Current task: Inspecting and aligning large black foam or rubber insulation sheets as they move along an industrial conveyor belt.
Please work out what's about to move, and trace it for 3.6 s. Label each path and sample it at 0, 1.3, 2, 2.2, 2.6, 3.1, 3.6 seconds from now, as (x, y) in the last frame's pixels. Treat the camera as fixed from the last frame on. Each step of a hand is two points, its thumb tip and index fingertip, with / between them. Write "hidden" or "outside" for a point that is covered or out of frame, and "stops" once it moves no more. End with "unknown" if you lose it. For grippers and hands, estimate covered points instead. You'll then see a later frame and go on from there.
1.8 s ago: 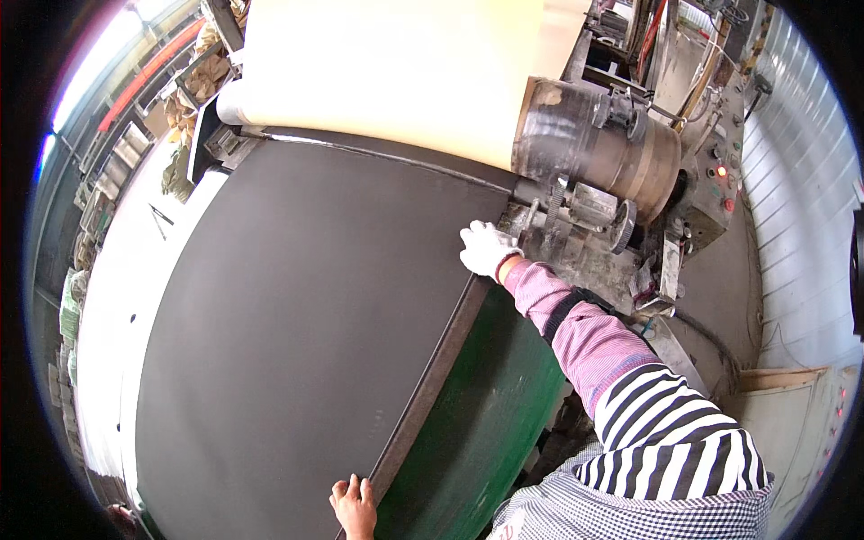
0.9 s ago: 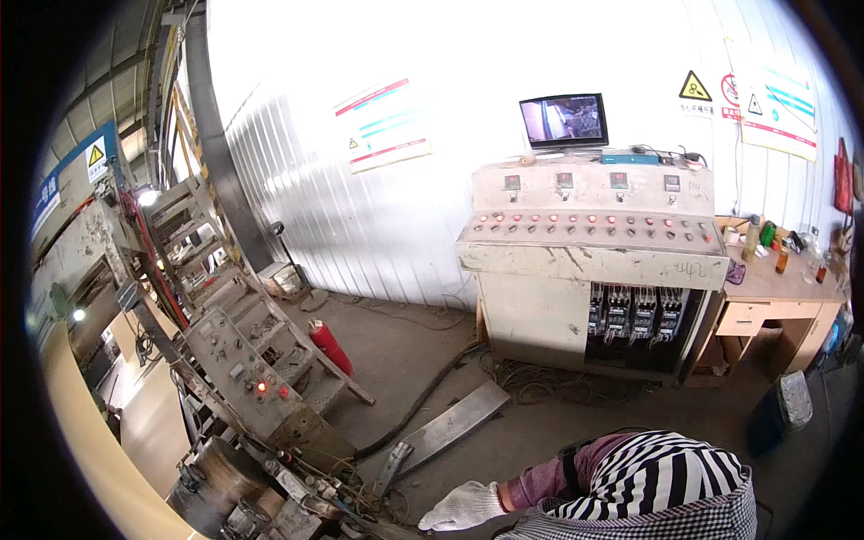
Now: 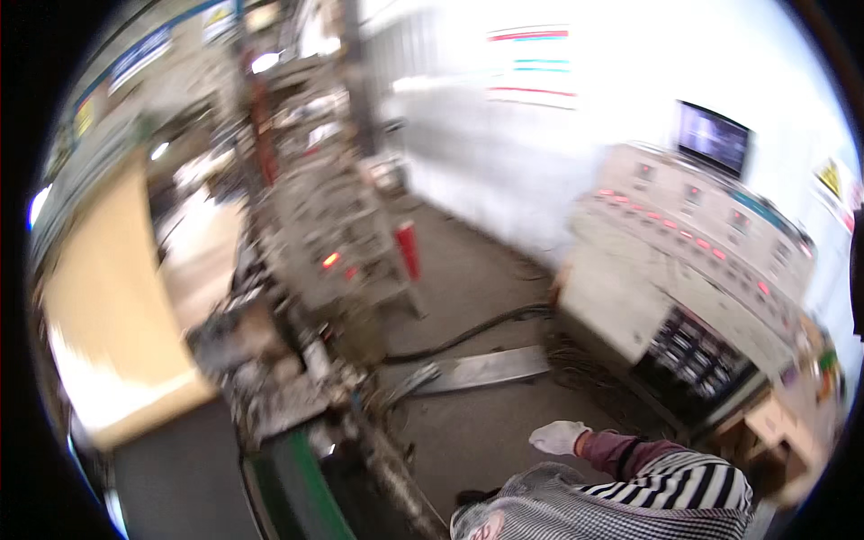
right hand: (538, 443)/(537, 440) (259, 499)/(246, 505) (238, 471)/(233, 470) (253, 507)/(242, 506) (308, 508)/(303, 511) (312, 514)/(308, 517) (348, 515)/(346, 513)

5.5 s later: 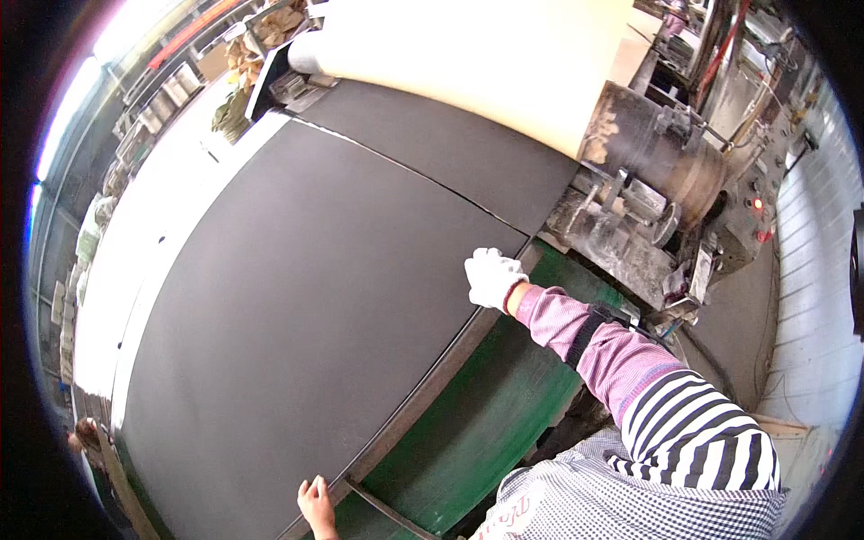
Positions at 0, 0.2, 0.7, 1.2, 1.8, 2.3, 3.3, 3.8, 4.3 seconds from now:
large black foam sheet: (297, 310) (325, 282) (320, 266) (275, 331) (329, 262) (359, 247) (439, 151) (439, 151) hidden
large black foam sheet: hidden hidden hidden (163, 528) (163, 528) (163, 528) (212, 470) (296, 315) (355, 246)
left hand: (326, 479)/(321, 478) (338, 470)/(335, 467) (338, 439)/(335, 435) (398, 413)/(383, 425) (361, 434)/(341, 436) (281, 446)/(262, 442) (307, 491)/(301, 493) (314, 484)/(316, 489) (363, 446)/(356, 448)
right hand: (477, 283)/(480, 271) (507, 238)/(506, 233) (491, 282)/(477, 260) (541, 428)/(538, 422) (559, 430)/(561, 426) (564, 403)/(556, 389) (454, 324)/(426, 303) (465, 298)/(467, 296) (513, 224)/(515, 207)

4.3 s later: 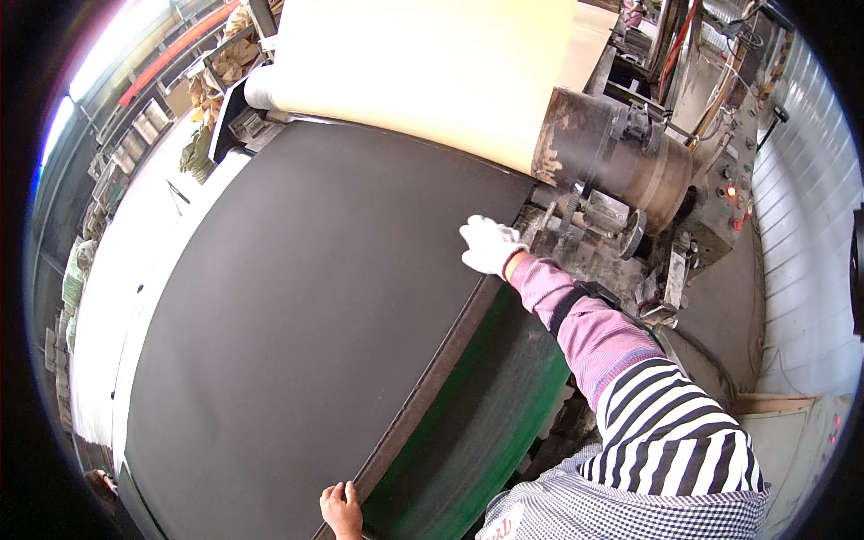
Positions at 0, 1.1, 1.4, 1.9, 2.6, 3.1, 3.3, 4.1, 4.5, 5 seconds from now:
large black foam sheet: (304, 304) (283, 354) (305, 322) (401, 180) (401, 180) (401, 180) (401, 180) hidden hidden hidden
large black foam sheet: hidden outside outside outside (219, 468) (247, 388) (261, 357) (307, 315) (217, 505) (264, 404)
left hand: (348, 485)/(343, 486) (312, 523)/(309, 519) (344, 475)/(335, 482) (335, 474)/(318, 467) (294, 538)/outside (316, 525)/(312, 520) (323, 524)/(320, 520) (313, 492)/(320, 503) (373, 450)/(344, 453) (333, 501)/(330, 499)
right hand: (468, 255)/(470, 236) (528, 445)/(520, 436) (546, 449)/(538, 440) (515, 413)/(501, 405) (381, 418)/(372, 398) (450, 299)/(444, 286) (460, 261)/(462, 258) (522, 429)/(508, 417) (544, 426)/(539, 422) (529, 442)/(529, 435)

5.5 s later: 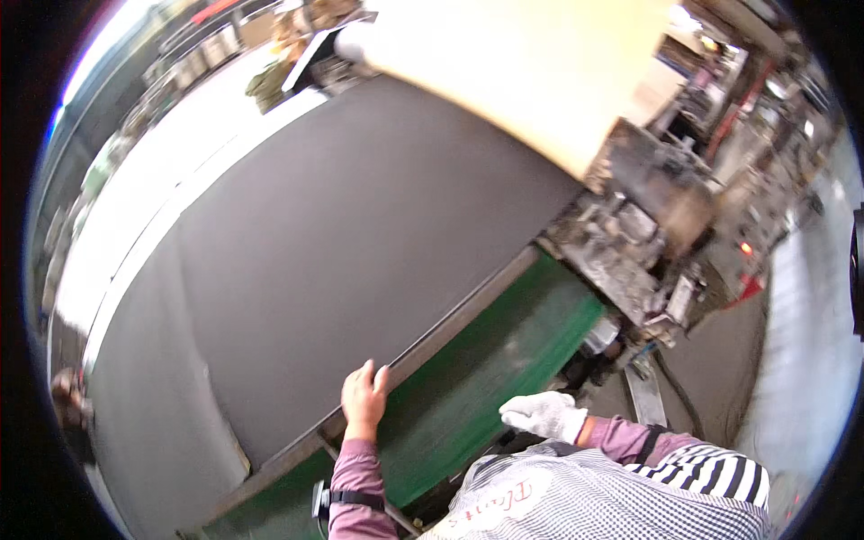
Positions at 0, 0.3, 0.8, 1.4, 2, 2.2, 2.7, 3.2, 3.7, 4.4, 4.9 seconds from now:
large black foam sheet: (365, 250) (261, 291) (261, 291) (261, 291) (261, 291) hidden hidden hidden hidden hidden hidden
large black foam sheet: (155, 398) (155, 398) (199, 361) (247, 314) (365, 226) (353, 230) (333, 234) (230, 346) (327, 275) (352, 246) (352, 246)
large black foam sheet: hidden hidden hidden hidden hidden hidden hidden (124, 461) (124, 461) (190, 380) (227, 343)
left hand: (382, 372)/(364, 362) (276, 418)/(262, 414) (244, 463)/(232, 467) (313, 435)/(294, 431) (320, 416)/(314, 414) (340, 396)/(334, 387) (348, 397)/(339, 386) (297, 419)/(280, 433) (358, 383)/(339, 399) (255, 446)/(245, 451) (252, 463)/(247, 466)
right hand: (512, 417)/(508, 410) (463, 363)/(450, 348) (374, 373)/(365, 346) (426, 326)/(429, 307) (507, 237)/(507, 231) (465, 277)/(457, 266) (523, 413)/(520, 406) (524, 409)/(520, 407) (537, 440)/(539, 437) (362, 387)/(353, 360) (406, 334)/(401, 317)

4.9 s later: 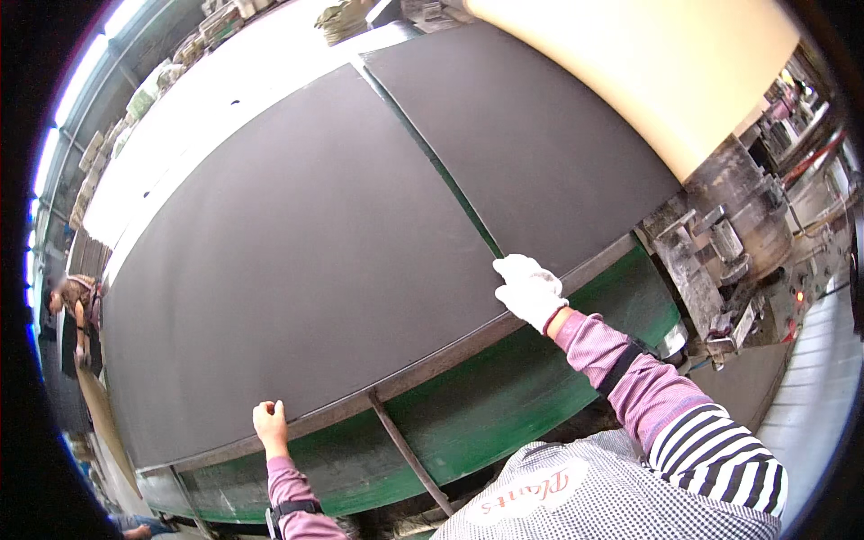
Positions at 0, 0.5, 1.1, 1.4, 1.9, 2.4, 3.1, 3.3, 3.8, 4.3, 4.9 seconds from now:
large black foam sheet: (290, 263) (418, 185) (478, 168) (467, 165) hidden hidden (470, 193) (503, 165) (503, 165) (503, 165) hidden
large black foam sheet: hidden hidden hidden hidden hidden hidden (186, 361) (205, 327) (256, 285) (361, 214) (434, 177)
left hand: (279, 403)/(272, 406) (320, 392)/(316, 385) (458, 315)/(449, 306) (345, 341)/(333, 340) (580, 326)/(586, 299) (593, 330)/(598, 309) (452, 335)/(438, 321) (365, 371)/(353, 364) (290, 400)/(274, 404) (366, 386)/(354, 375) (429, 340)/(421, 325)
right hand: (504, 286)/(501, 267) (599, 227)/(595, 217) (621, 422)/(620, 406) (642, 481)/(644, 470) (614, 533)/(613, 526) outside (664, 398)/(663, 386) (547, 337)/(538, 312) (506, 290)/(497, 261) (561, 261)/(560, 233) (587, 339)/(580, 325)

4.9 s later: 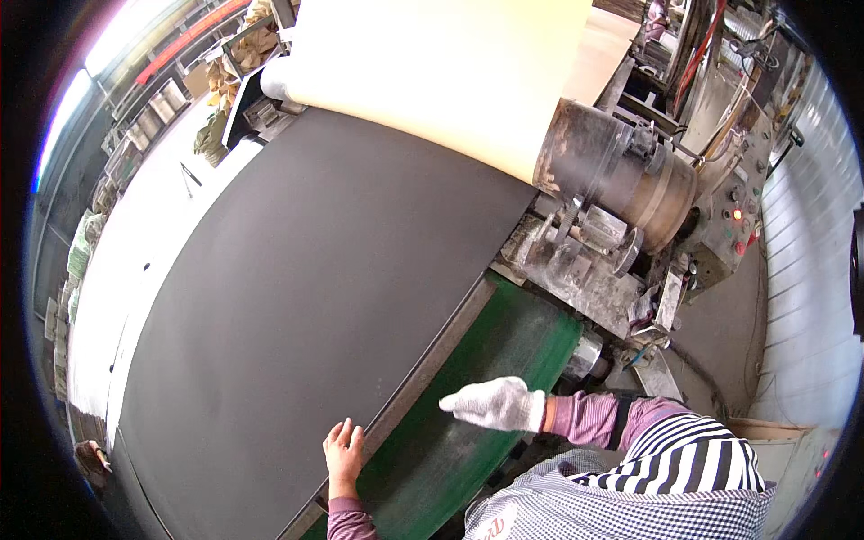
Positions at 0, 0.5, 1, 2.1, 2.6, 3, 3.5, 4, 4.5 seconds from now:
large black foam sheet: (304, 297) (285, 318) (288, 331) (433, 159) (433, 159) (433, 159) (433, 159) hidden hidden
large black foam sheet: hidden hidden hidden (180, 505) (188, 461) (167, 497) (269, 329) (287, 307) (189, 490)
left hand: (353, 441)/(344, 429) (347, 450)/(331, 446) (293, 487)/(295, 488) (271, 506)/(259, 508) (275, 530)/(268, 533) (318, 494)/(307, 494) (302, 499)/(298, 496) (339, 450)/(333, 436) (345, 445)/(338, 460)
right hand: (459, 413)/(446, 405) (557, 456)/(560, 451) (617, 465)/(624, 460) (401, 443)/(387, 427) (350, 414)/(345, 399) (386, 360)/(373, 344) (437, 326)/(421, 289) (411, 315)/(400, 304) (471, 429)/(463, 425)

